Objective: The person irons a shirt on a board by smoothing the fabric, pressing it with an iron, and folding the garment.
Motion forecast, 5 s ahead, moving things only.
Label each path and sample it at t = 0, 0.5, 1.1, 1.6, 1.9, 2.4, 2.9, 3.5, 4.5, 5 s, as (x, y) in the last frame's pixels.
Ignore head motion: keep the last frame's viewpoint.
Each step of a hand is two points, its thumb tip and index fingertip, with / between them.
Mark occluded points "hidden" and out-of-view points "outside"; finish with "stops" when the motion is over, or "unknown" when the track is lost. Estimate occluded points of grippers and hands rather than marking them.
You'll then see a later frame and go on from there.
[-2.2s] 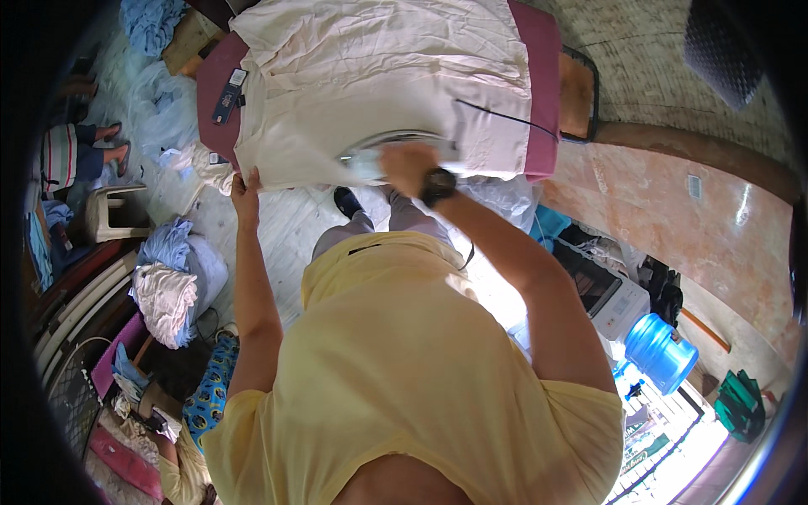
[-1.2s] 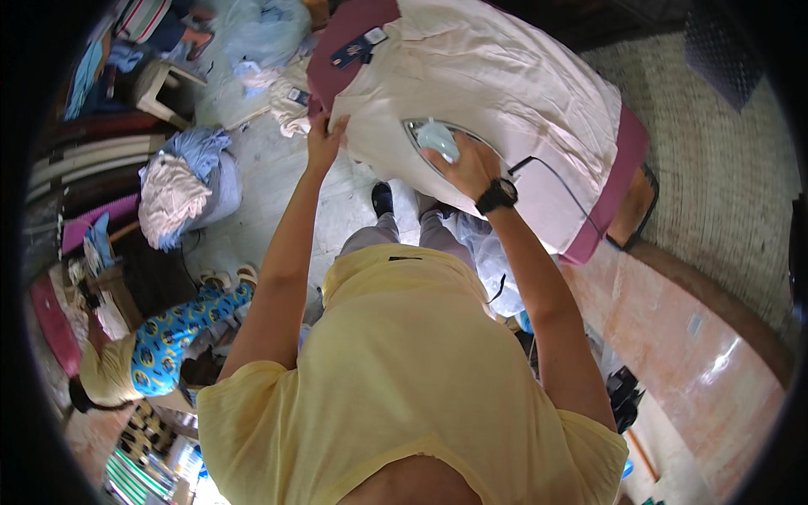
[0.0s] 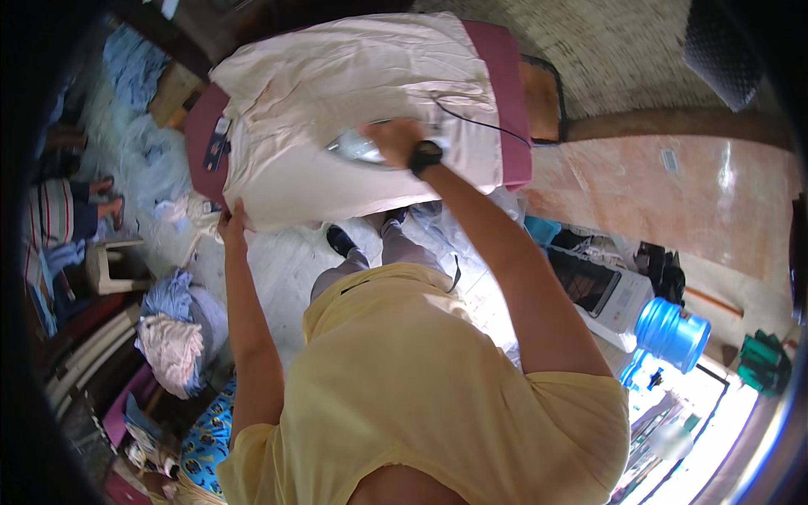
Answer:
white and silver clothes iron: (376, 144) (470, 149) (478, 142) (507, 176) (500, 157) (540, 132) (541, 105) (548, 107) stops
cream buttoned shirt: (360, 116) (360, 116) (360, 116) (360, 116) (355, 112) (368, 114) (370, 119) (362, 129) (380, 116) (367, 100)
left hand: (239, 200)/(237, 198) (228, 202)/(228, 201) (228, 195)/(216, 196) (430, 161)/(440, 137) (435, 162)/(445, 137) (435, 152)/(440, 134) (426, 33)/(438, 27) (442, 22)/(451, 23) (476, 71)/(478, 69) (462, 88)/(474, 79)
right hand: (372, 141)/(364, 133) (470, 136)/(471, 138) (484, 124)/(486, 131) (501, 164)/(517, 168) (491, 144)/(509, 154) (540, 106)/(547, 114) (539, 78)/(552, 85) (490, 132)/(506, 125) (487, 134)/(495, 126) (480, 99)/(474, 88)

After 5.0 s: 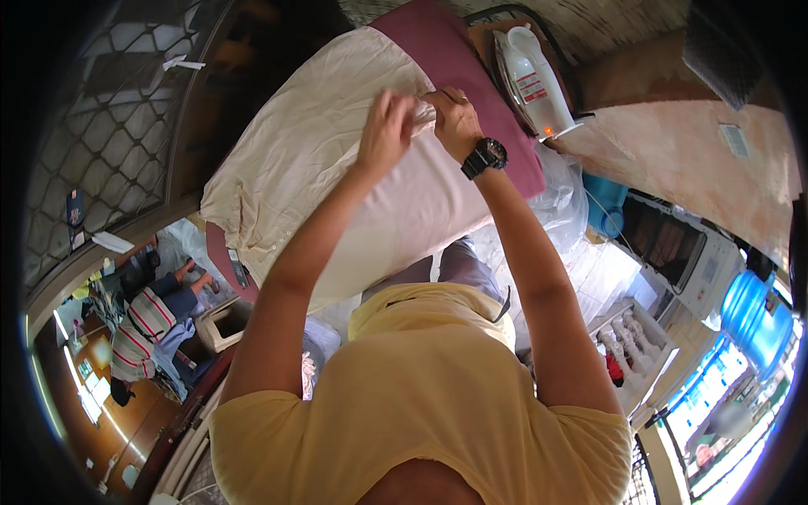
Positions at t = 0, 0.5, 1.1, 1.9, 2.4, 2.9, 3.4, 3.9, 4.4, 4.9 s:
white and silver clothes iron: (532, 85) (532, 85) (532, 85) (532, 85) (532, 85) (532, 85) (532, 85) (532, 85) (531, 79) (472, 119)
left hand: (408, 115)/(412, 99) (390, 160)/(393, 150) (440, 133)/(441, 109) (400, 154)/(412, 132) (390, 159)/(393, 146) (388, 165)/(392, 149) (413, 133)/(402, 134) (419, 148)/(429, 126) (434, 167)/(435, 132) (435, 163)/(438, 133)
right hand: (439, 112)/(425, 103) (438, 120)/(421, 107) (439, 124)/(427, 97) (436, 118)/(419, 109) (434, 122)/(415, 108) (437, 122)/(411, 114) (434, 130)/(410, 116) (432, 126)/(412, 86) (532, 63)/(553, 49) (461, 98)/(494, 88)

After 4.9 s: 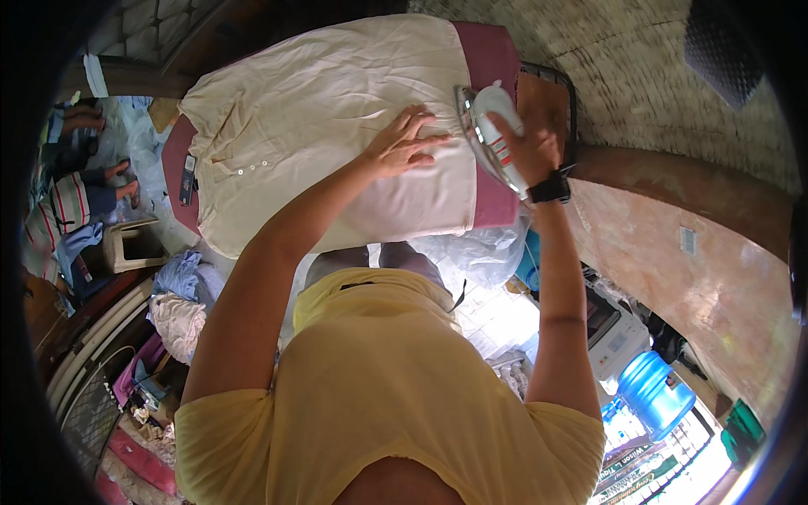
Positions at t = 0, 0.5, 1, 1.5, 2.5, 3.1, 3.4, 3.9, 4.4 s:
white and silver clothes iron: (496, 141) (470, 133) (468, 133) (473, 128) (474, 134) (443, 128) (428, 127) (391, 124) (433, 122)
left hand: (433, 162)/(451, 137) (410, 167)/(421, 141) (227, 199)/(217, 195) (202, 166)/(188, 164) (224, 163)/(215, 168) (209, 171)/(204, 172) stops
right hand: (495, 121)/(519, 127) (464, 124)/(485, 122) (457, 119)/(481, 121) (471, 111)/(487, 108) (469, 129)/(487, 120) (438, 131)/(460, 120) (424, 128)/(445, 118) (380, 125)/(398, 108) (428, 128)/(442, 109)

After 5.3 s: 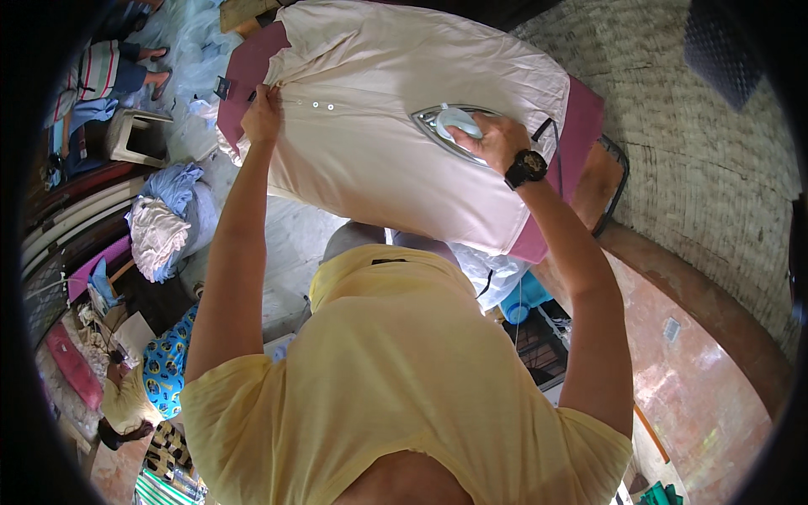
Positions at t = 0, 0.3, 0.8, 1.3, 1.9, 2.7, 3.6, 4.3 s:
white and silver clothes iron: (465, 133) (451, 128) (443, 125) (519, 153) (454, 128) (428, 122) (385, 112) (404, 116)
right hand: (457, 133)/(476, 125) (444, 127)/(463, 118) (427, 121)/(451, 120) (513, 151)/(529, 144) (440, 125)/(462, 112) (403, 116)/(428, 106) (350, 112)/(380, 106) (375, 119)/(403, 106)

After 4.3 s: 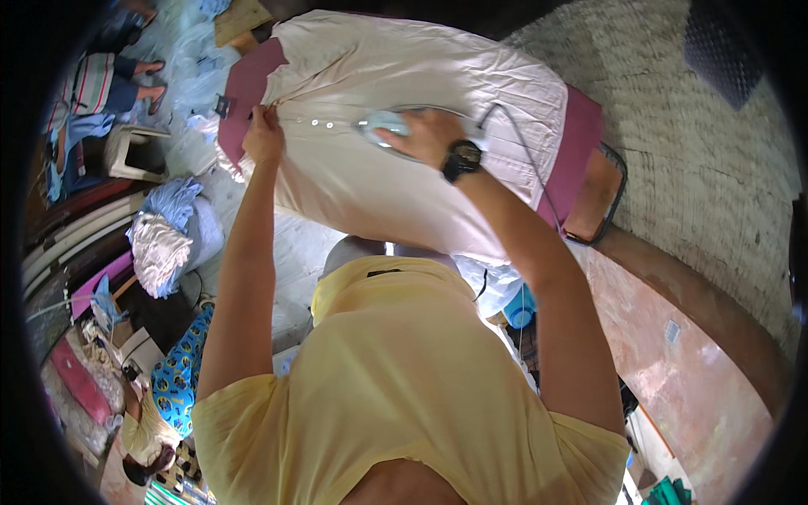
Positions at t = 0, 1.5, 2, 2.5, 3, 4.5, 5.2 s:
white and silver clothes iron: (407, 133) (495, 151) (495, 149) (495, 152) (490, 163) (432, 152) (360, 152)
left hand: (273, 106)/(266, 111) (441, 150)/(439, 154) (439, 146)/(438, 151) (445, 154)/(437, 159) (403, 159)/(398, 165) (276, 108)/(269, 112) (280, 106)/(272, 110)
right hand: (379, 137)/(405, 122) (479, 142)/(497, 132) (477, 142)/(495, 136) (477, 144)/(494, 134) (474, 166)/(488, 148) (418, 165)/(446, 149) (341, 166)/(374, 152)

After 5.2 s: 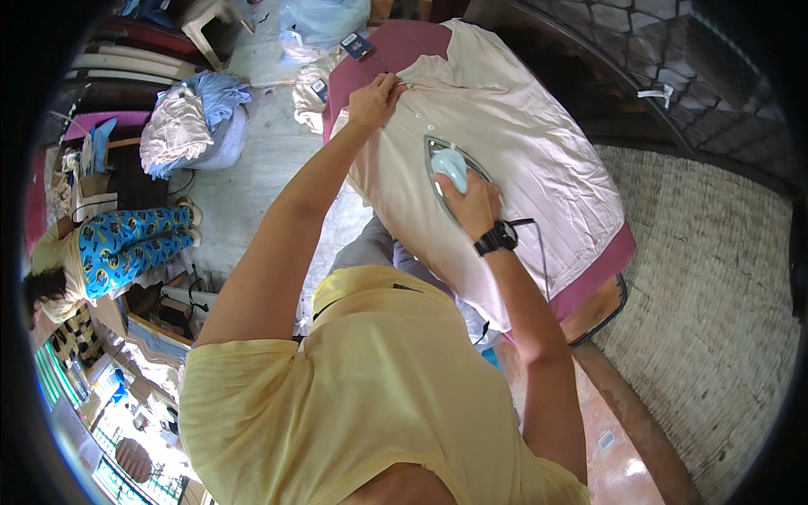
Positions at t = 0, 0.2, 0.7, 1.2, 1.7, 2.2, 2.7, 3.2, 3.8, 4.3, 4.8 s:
white and silver clothes iron: (457, 178) (440, 175) (415, 151) (402, 142) (395, 143) (411, 168) (415, 172) (422, 171) (510, 219) (504, 205) (492, 175)
cream buttoned shirt: (482, 170) (475, 167) (476, 166) (466, 165) (472, 163) (470, 166) (477, 170) (477, 171) (481, 176) (470, 172) (475, 170)
left hand: (406, 87)/(395, 84) (404, 89)/(392, 85) (403, 91)/(393, 82) (383, 95)/(384, 86) (384, 101)/(386, 93) (377, 100)/(388, 98) (375, 104)/(394, 101) (375, 102)/(393, 100) (461, 83)/(459, 58) (418, 57)/(408, 39) (401, 80)/(392, 72)
right hand: (438, 179)/(464, 185) (417, 169)/(441, 178) (391, 144)/(417, 156) (383, 137)/(408, 145) (374, 133)/(399, 154) (393, 157)/(413, 176) (403, 155)/(416, 178) (413, 160)/(421, 181) (514, 205)/(516, 230) (485, 200)/(509, 208) (474, 169)/(500, 176)

